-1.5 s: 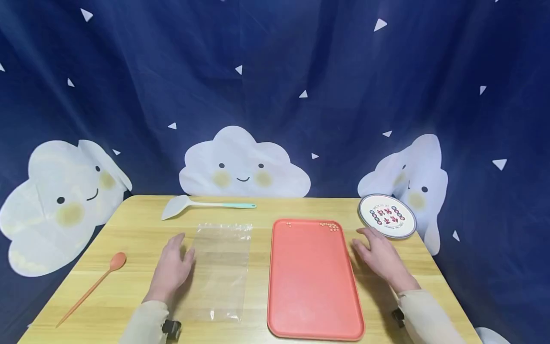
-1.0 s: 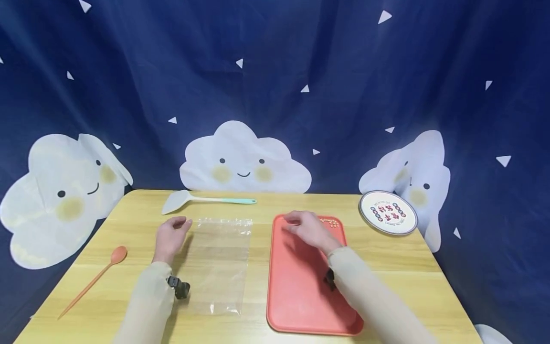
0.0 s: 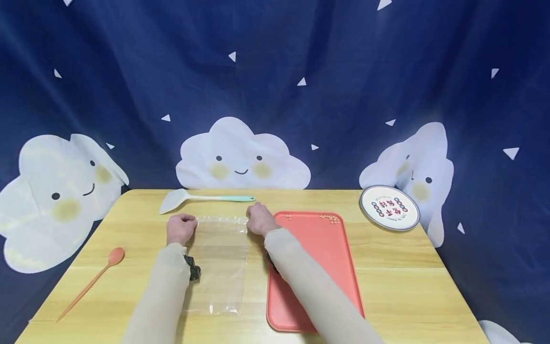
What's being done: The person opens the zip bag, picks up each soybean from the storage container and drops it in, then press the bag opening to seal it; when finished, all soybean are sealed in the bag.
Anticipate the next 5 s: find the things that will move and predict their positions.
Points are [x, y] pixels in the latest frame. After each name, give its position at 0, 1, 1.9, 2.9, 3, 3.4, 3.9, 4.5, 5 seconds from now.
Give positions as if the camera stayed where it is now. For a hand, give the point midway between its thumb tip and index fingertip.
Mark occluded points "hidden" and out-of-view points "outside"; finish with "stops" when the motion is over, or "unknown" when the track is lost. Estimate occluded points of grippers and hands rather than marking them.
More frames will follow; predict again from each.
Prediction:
clear zip bag: [217, 265] [219, 265] [231, 262] [239, 269] [239, 269] [243, 271] stops
left hand: [191, 220] [192, 219] [190, 229] [215, 238] [220, 237] [246, 241] stops
right hand: [247, 222] [250, 220] [258, 213] [259, 238] [260, 240] [257, 243] stops

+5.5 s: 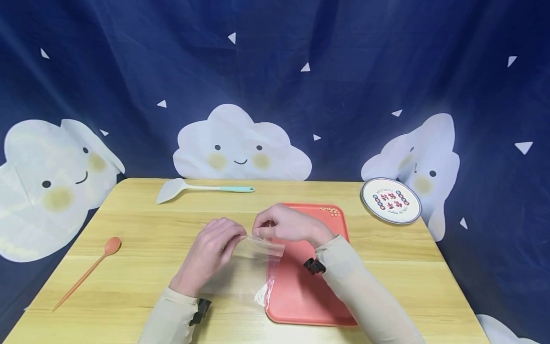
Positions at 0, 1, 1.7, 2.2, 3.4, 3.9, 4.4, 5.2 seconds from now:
clear zip bag: [242, 269] [243, 271] [243, 272] [245, 268] [248, 255] [251, 254] [252, 253] [247, 253]
left hand: [244, 236] [245, 240] [247, 242] [245, 240] [241, 247] [244, 250] [244, 251] [243, 246]
right hand: [254, 238] [254, 242] [255, 243] [255, 235] [255, 208] [261, 204] [256, 204] [253, 209]

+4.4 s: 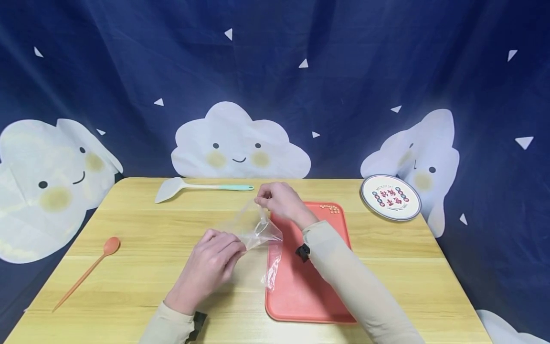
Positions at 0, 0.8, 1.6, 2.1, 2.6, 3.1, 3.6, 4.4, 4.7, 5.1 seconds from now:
clear zip bag: [252, 252] [246, 253] [241, 251] [236, 251] [224, 255] stops
soybean: hidden hidden hidden hidden hidden hidden hidden [323, 204] [305, 202] [277, 206]
left hand: [243, 251] [242, 245] [204, 232] [195, 228] [183, 226] [185, 227] [186, 229] [188, 230] stops
right hand: [255, 202] [252, 208] [252, 209] [255, 208] [301, 202] [327, 208] [331, 213] [321, 203] [303, 202] [274, 208]

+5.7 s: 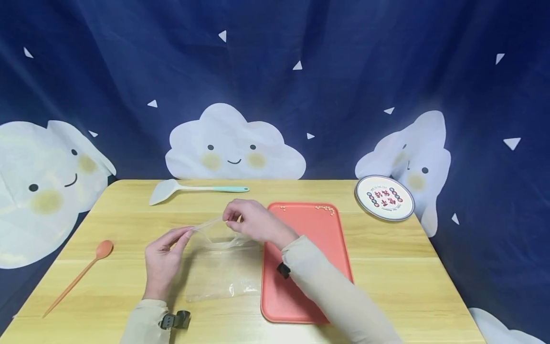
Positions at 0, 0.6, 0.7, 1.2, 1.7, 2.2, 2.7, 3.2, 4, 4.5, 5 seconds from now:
soybean: hidden hidden hidden hidden hidden hidden hidden [329, 210] [293, 209] [248, 220] [224, 232]
right hand: [223, 224] [224, 226] [230, 220] [283, 205] [314, 206] [326, 213] [331, 216] [330, 216] [290, 211] [245, 222] [223, 235]

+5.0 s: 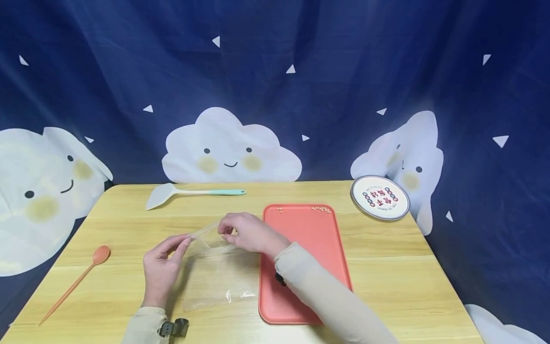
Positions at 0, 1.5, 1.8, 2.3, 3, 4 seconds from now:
soybean: hidden hidden hidden hidden [316, 206] [254, 220]
right hand: [219, 237] [318, 209] [320, 212] [322, 211] [315, 207] [251, 222]

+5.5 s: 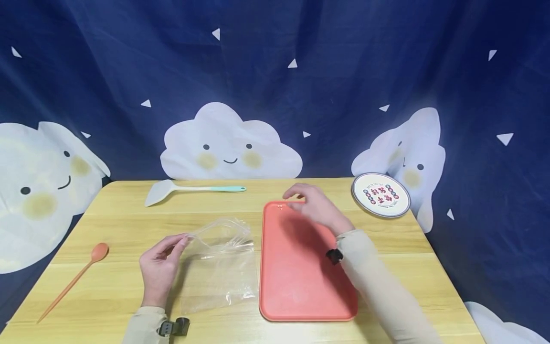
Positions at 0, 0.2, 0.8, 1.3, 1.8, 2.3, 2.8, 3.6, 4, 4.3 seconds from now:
soybean: hidden hidden hidden hidden hidden [316, 208] [301, 206] [252, 221] [224, 228] [217, 234]
right hand: [283, 202] [302, 199] [327, 212] [327, 213] [327, 213] [316, 209] [299, 208] [249, 223] [222, 232] [216, 237]

